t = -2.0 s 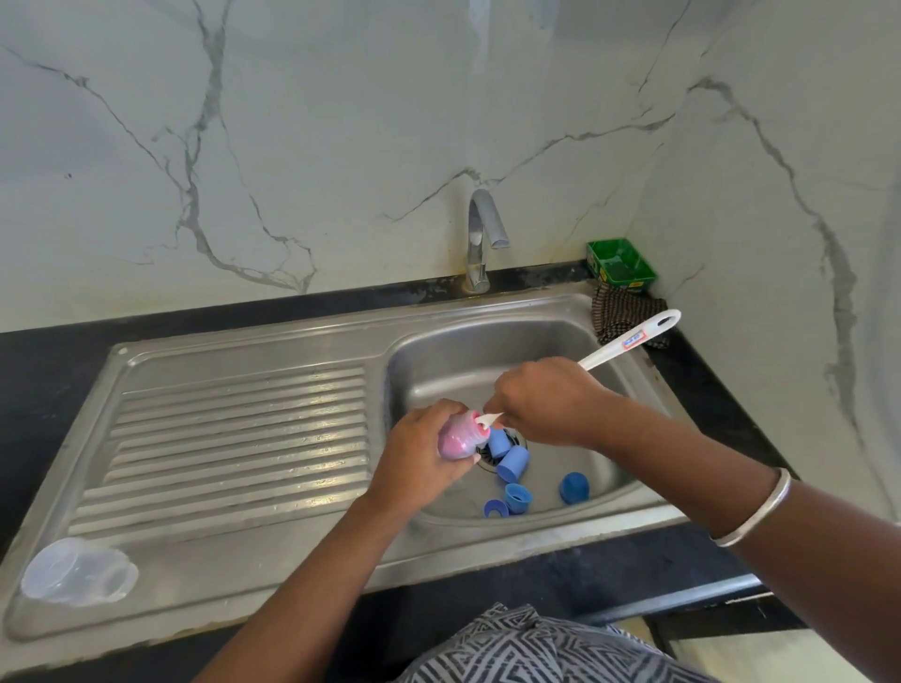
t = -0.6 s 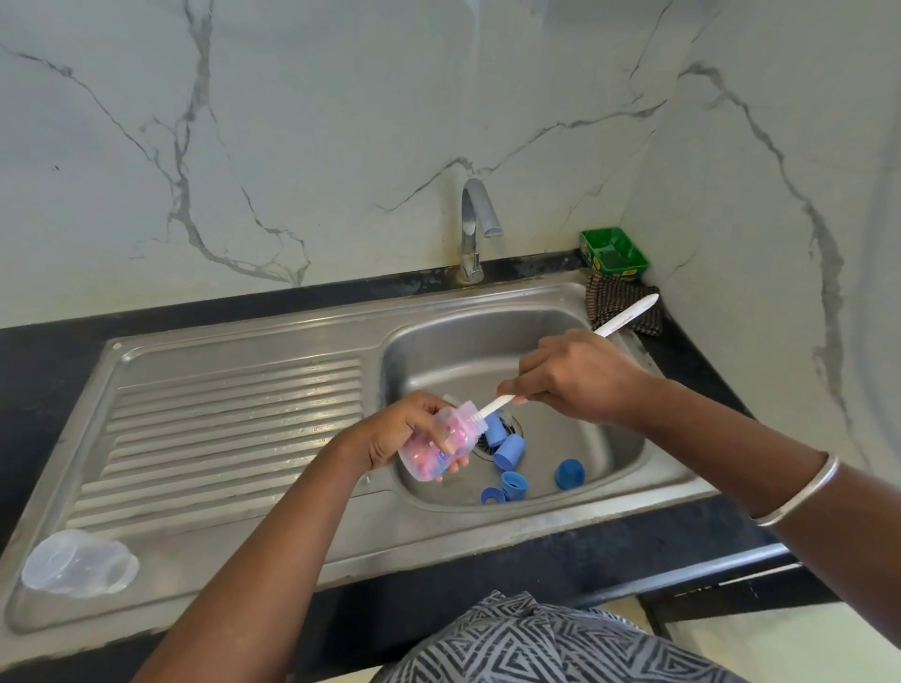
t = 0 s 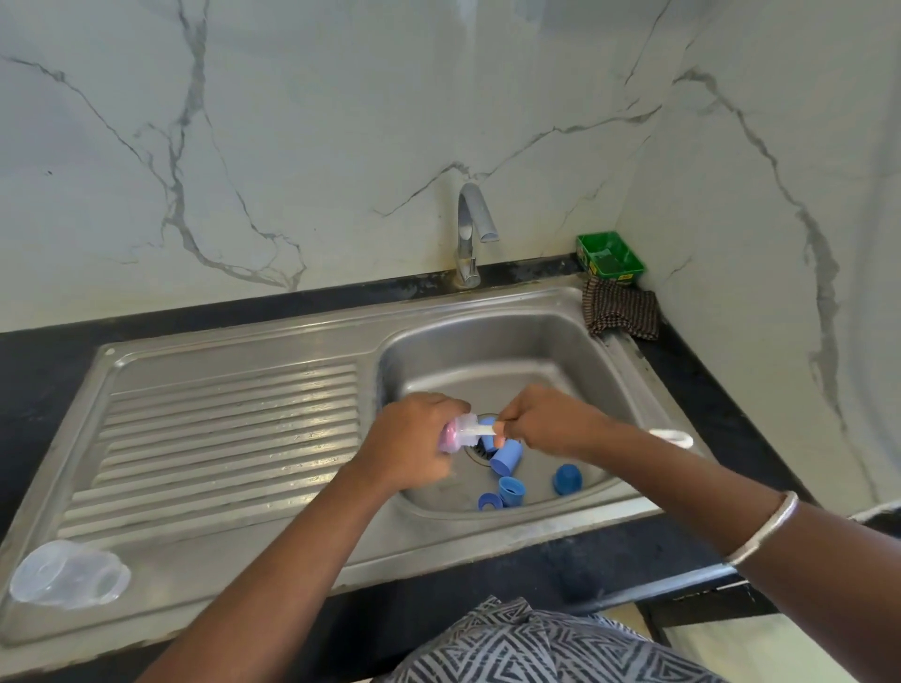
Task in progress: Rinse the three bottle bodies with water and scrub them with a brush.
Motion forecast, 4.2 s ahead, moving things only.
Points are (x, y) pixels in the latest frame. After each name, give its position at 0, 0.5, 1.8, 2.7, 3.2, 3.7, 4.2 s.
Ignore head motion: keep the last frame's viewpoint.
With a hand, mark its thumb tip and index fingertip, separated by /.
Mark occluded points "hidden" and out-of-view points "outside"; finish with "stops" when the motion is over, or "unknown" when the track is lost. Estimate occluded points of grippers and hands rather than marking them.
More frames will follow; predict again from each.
small clear baby bottle: (450, 434) (429, 432) (450, 452) (458, 445) (457, 436) (451, 438) (447, 429)
pink sponge brush with white handle: (556, 434) (559, 417) (549, 461) (572, 415) (576, 451) (569, 414) (593, 398)
left hand: (448, 446)/(465, 415) (428, 451)/(450, 420) (442, 455)/(469, 434) (466, 468)/(476, 439) (439, 448)/(469, 415) (447, 472)/(459, 438) (459, 446)/(465, 428)
right hand: (499, 424)/(493, 441) (501, 416)/(491, 423) (492, 445)/(487, 459) (515, 449)/(517, 448) (518, 438)/(513, 459) (501, 429)/(490, 427) (555, 408)/(539, 403)

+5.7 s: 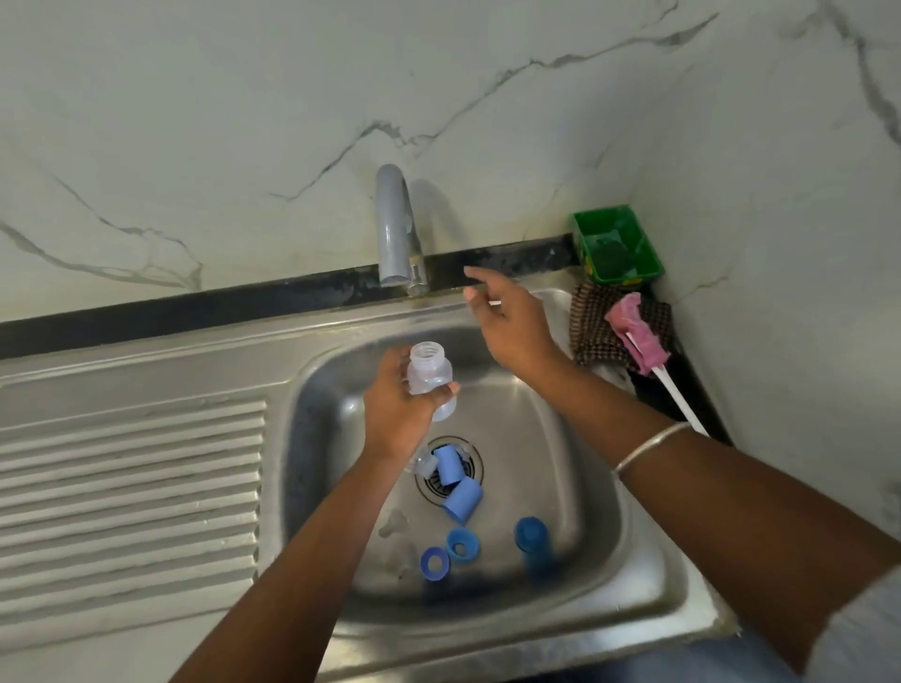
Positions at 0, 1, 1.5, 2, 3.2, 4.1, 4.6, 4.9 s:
small clear baby bottle: (431, 379) (423, 352) (424, 364) (429, 361) (420, 380) (424, 382) (425, 374) (434, 378)
left hand: (457, 384)/(425, 354) (449, 370)/(423, 334) (445, 380)/(423, 344) (439, 367)/(438, 345) (388, 402)/(392, 381) (417, 415)/(407, 372) (450, 391)/(431, 362) (443, 400)/(439, 350)
right hand: (467, 292)/(463, 275) (412, 277)/(415, 291) (438, 322)/(432, 315) (427, 349)/(418, 356) (412, 388)/(422, 357) (410, 378)/(428, 357) (432, 294)/(432, 267) (399, 280)/(412, 286)

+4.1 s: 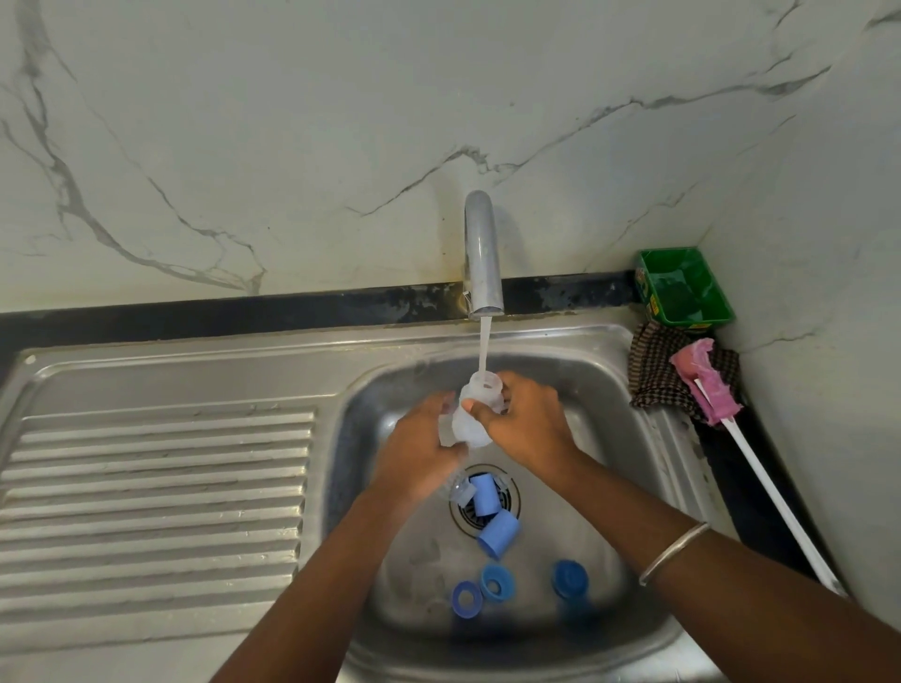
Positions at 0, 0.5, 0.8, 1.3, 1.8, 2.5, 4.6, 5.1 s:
small clear baby bottle: (477, 408) (479, 401) (485, 405) (478, 425) (548, 483) (557, 486) (40, 682) outside
left hand: (468, 442)/(459, 396) (505, 421)/(486, 388) (493, 429)/(493, 376) (501, 433)/(489, 416) (522, 483)/(524, 497) (478, 519)/(467, 504) unknown
right hand: (465, 403)/(482, 382) (495, 320)/(496, 292) (462, 302)/(473, 309) (500, 416)/(491, 416) (553, 467)/(561, 468) (559, 506)/(572, 464) outside (91, 580)/(126, 520)

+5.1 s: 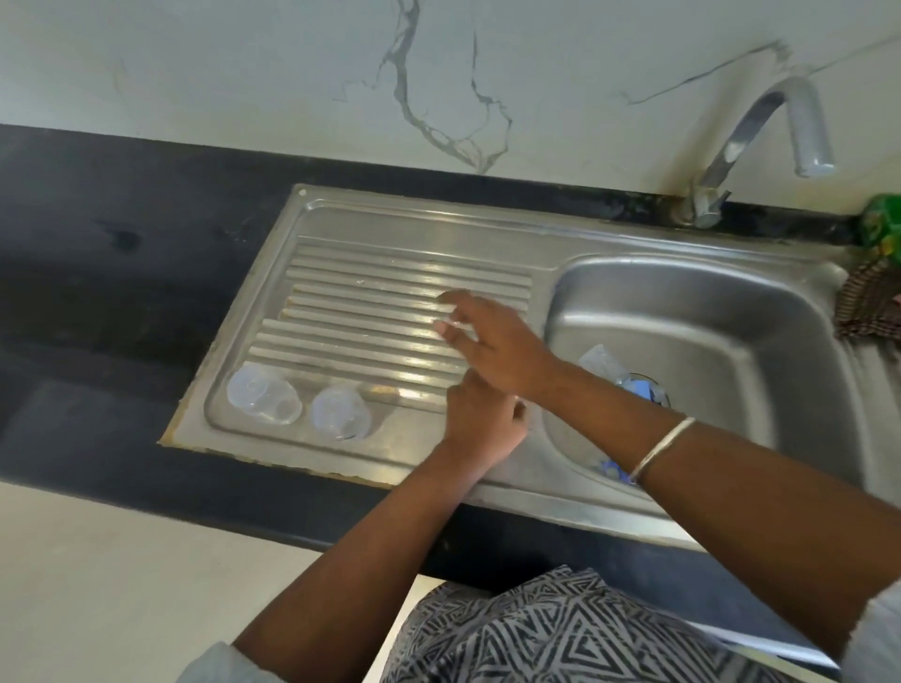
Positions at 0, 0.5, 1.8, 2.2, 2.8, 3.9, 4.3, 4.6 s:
clear baby bottle: (602, 366) (602, 363) (668, 326) (691, 278) (697, 274) (680, 296) (685, 317) (680, 315)
left hand: (514, 393)/(506, 380) (567, 365)/(562, 350) (704, 298)/(673, 305) (735, 276)/(708, 251) (736, 279)/(721, 246) (705, 278)/(695, 266) (701, 300)/(708, 289) (668, 315)/(665, 307)
right hand: (436, 324)/(436, 300) (606, 375)/(614, 348) (717, 301)/(705, 322) (737, 199)/(715, 194) (703, 210)/(702, 216) (692, 285)/(684, 279) (706, 301)/(683, 304) (684, 310)/(711, 285)

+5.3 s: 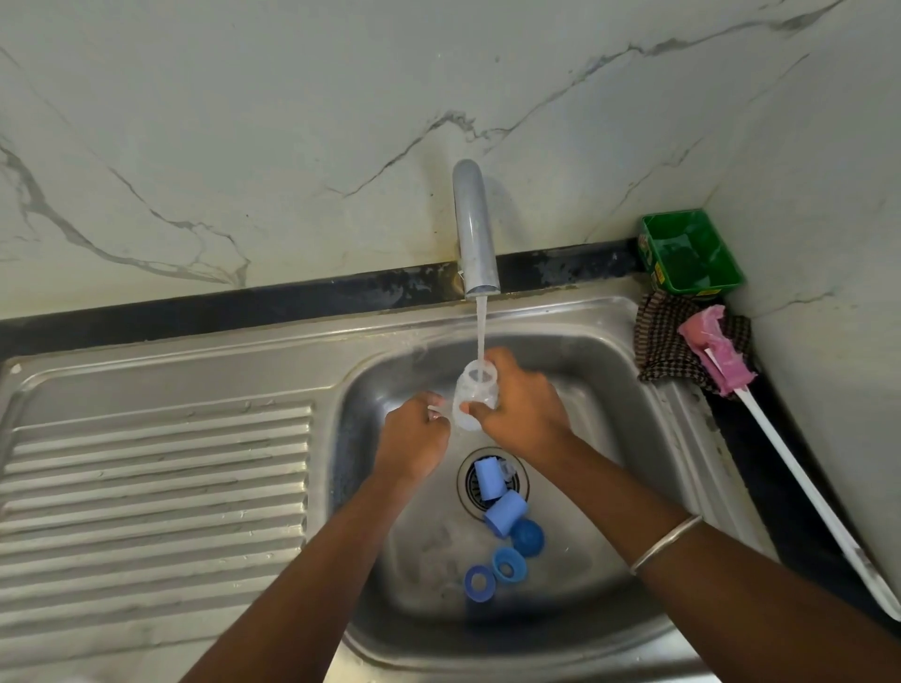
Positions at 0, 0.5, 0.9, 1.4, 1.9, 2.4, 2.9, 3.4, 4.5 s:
clear baby bottle: (476, 394) (472, 389) (486, 381) (472, 400) (452, 474) (460, 529) (464, 533) (468, 552) (565, 484)
left hand: (433, 417)/(440, 397) (496, 415)/(475, 374) (501, 407)/(482, 367) (450, 407)/(484, 371) (477, 458)/(452, 447) (437, 507)/(437, 536) (403, 519)/(398, 536) (413, 510)/(420, 536) (601, 486)/(550, 450)
right hand: (466, 404)/(486, 368) (454, 405)/(474, 373) (464, 284)/(475, 266) (491, 291)/(494, 279) (451, 493)/(467, 436) (442, 543)/(452, 499) (459, 560)/(467, 503) (458, 568)/(485, 540) (714, 382)/(733, 350)

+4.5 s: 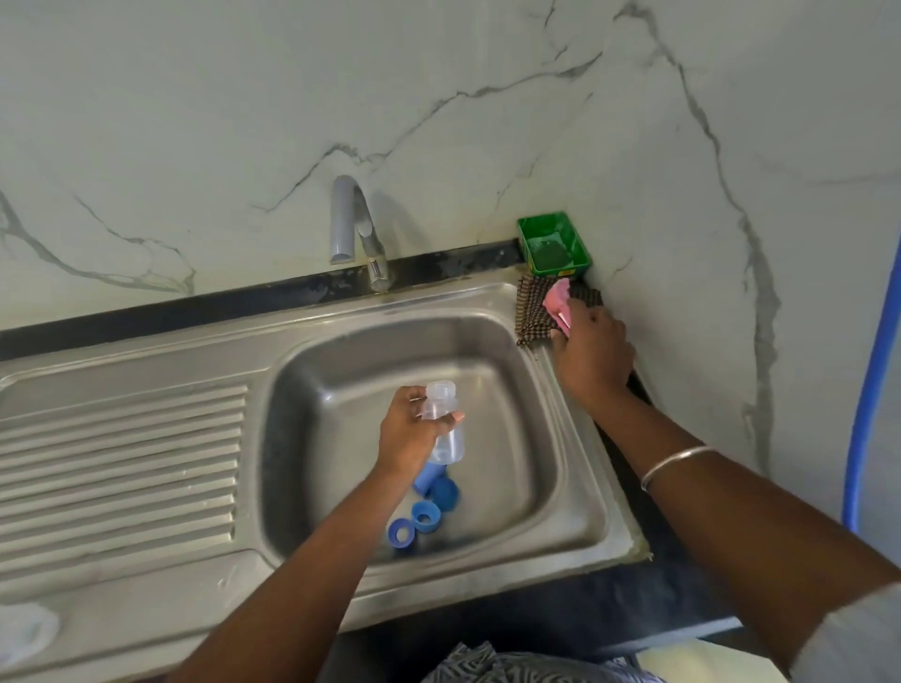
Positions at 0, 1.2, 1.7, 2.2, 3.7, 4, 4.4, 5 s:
clear baby bottle: (443, 421) (381, 451) (332, 461) (320, 469) (317, 453) (291, 438) (311, 455) (297, 454)
pink sponge brush with white handle: (598, 369) (502, 459) (449, 478) (437, 529) (438, 504) (426, 544) (434, 509) (419, 555)
left hand: (469, 419)/(435, 398) (360, 400)/(395, 418) (318, 407)/(349, 414) (293, 419)/(332, 439) (294, 423)/(338, 424) (280, 400)/(314, 417) (298, 416)/(337, 425) (280, 421)/(314, 434)
right hand: (559, 335)/(572, 310) (393, 418)/(374, 381) (340, 420)/(330, 388) (352, 463)/(330, 426) (344, 435)/(332, 403) (320, 482)/(306, 464) (342, 430)/(341, 401) (321, 479)/(317, 440)

